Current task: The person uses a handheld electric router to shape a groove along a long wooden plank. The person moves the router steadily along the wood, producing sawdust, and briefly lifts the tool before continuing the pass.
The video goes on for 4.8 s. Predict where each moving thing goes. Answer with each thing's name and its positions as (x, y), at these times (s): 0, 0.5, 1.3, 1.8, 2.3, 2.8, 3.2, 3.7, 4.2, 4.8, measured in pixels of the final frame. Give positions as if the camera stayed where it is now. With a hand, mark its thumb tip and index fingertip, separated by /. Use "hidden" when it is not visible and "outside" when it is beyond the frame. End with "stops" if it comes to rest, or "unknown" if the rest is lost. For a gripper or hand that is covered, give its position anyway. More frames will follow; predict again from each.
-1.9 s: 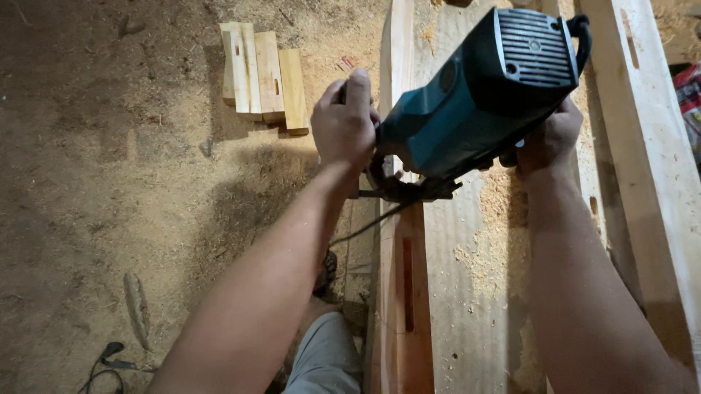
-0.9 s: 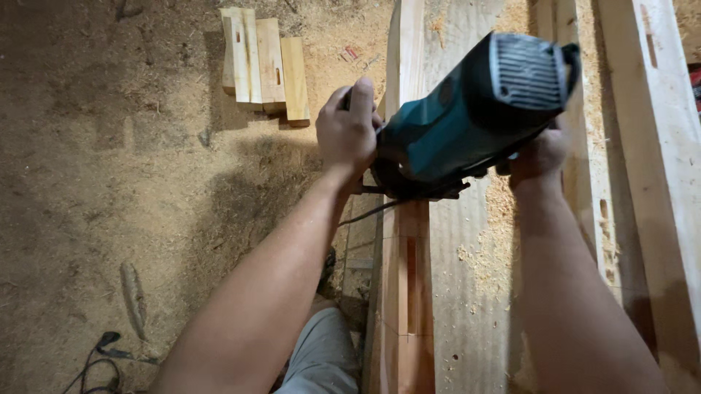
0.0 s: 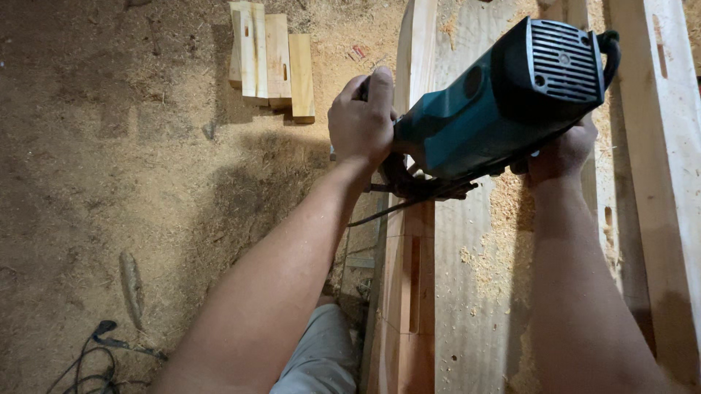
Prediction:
teal and black electric router: (489, 114) (492, 111) (481, 120) (498, 109) (493, 123) (480, 125) (466, 132) (469, 135) (480, 135) (472, 138)
left hand: (383, 67)/(389, 101) (384, 65)/(391, 102) (380, 75)/(386, 107) (390, 65)/(393, 95) (390, 72)/(392, 96) (385, 78)/(388, 109) (381, 89)/(382, 116) (383, 90)/(387, 123) (382, 86)/(388, 116) (384, 96)/(388, 119)
right hand: (566, 101)/(550, 90) (555, 113)/(547, 95) (544, 112)/(541, 97) (581, 97)/(559, 104) (584, 111)/(557, 103) (568, 106)/(549, 111) (548, 118)/(528, 128) (556, 115)/(539, 114) (568, 109)/(542, 110) (558, 116)/(541, 118)

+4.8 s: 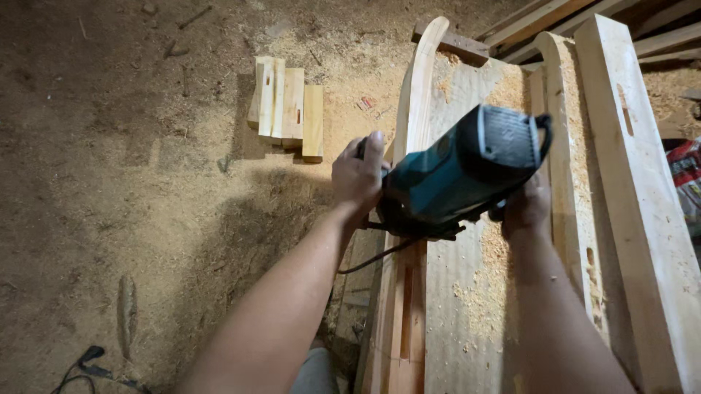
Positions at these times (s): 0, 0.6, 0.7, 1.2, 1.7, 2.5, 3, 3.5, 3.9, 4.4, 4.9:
right hand: (528, 161)/(515, 162) (519, 172)/(506, 173) (522, 169)/(509, 172) (522, 161)/(507, 169) (526, 169)/(510, 168) (529, 172)/(510, 175) (532, 170)/(515, 166) (528, 172)/(509, 173) (539, 167)/(520, 165) (537, 170)/(516, 175) (541, 170)/(514, 165)

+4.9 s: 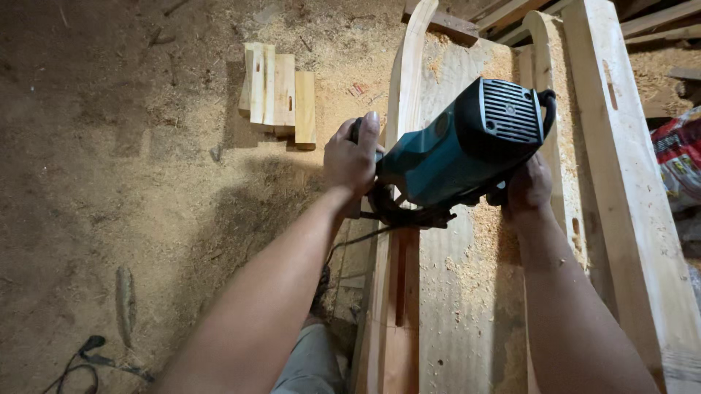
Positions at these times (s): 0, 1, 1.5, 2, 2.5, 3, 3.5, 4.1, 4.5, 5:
teal and black electric router: (455, 155) (447, 164) (443, 168) (440, 169) (450, 165) (454, 163) (455, 164) (442, 171) (459, 163) (456, 166)
left hand: (372, 117)/(376, 137) (370, 124)/(373, 139) (373, 127)/(372, 141) (366, 130)/(365, 139) (370, 128)/(372, 141) (372, 120)/(376, 149) (374, 125)/(375, 143) (370, 137)/(372, 149) (376, 122)/(376, 140) (373, 128)/(377, 149)
right hand: (528, 139)/(503, 136) (520, 155)/(500, 147) (517, 156)/(500, 151) (509, 152)/(492, 148) (521, 153)/(503, 149) (529, 147)/(514, 140) (526, 147)/(504, 152) (514, 157)/(499, 161) (532, 148)/(514, 152) (528, 149)/(508, 148)

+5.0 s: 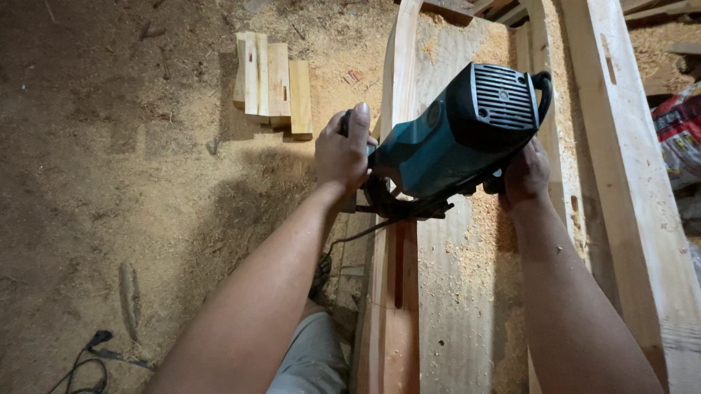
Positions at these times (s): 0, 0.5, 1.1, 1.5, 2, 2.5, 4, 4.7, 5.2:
teal and black electric router: (449, 144) (434, 152) (443, 136) (443, 132) (438, 125) (446, 117) (419, 46) outside outside
left hand: (364, 108)/(369, 131) (356, 119)/(359, 130) (360, 117)/(363, 119) (347, 104)/(360, 128) (352, 96)/(364, 117) (359, 84)/(362, 90) (367, 0)/(360, 15) outside outside
right hand: (522, 125)/(502, 125) (505, 138)/(493, 137) (509, 138)/(500, 131) (516, 143)/(505, 136) (508, 128)/(497, 119) (517, 119)/(505, 110) (477, 60)/(471, 55) outside outside

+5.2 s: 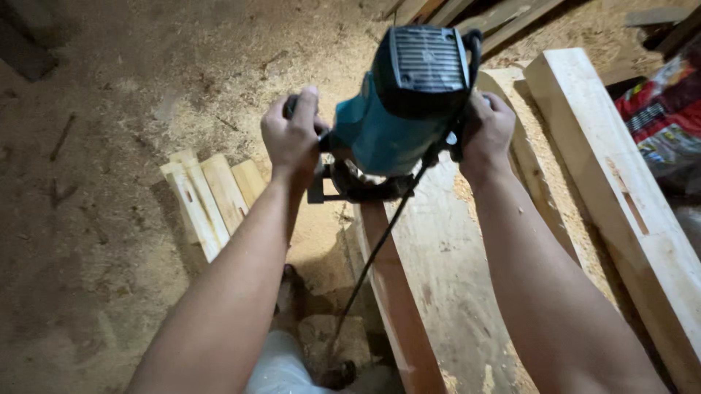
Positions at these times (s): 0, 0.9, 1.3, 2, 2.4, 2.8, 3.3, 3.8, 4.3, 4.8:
right hand: (475, 79)/(468, 92) (469, 88)/(462, 92) (470, 90)/(463, 98) (463, 96)/(457, 103) (462, 98)/(457, 102) (462, 96)/(459, 103) (463, 94)/(460, 100) (462, 96)/(459, 100) (461, 100)/(458, 107) (465, 96)/(458, 100)

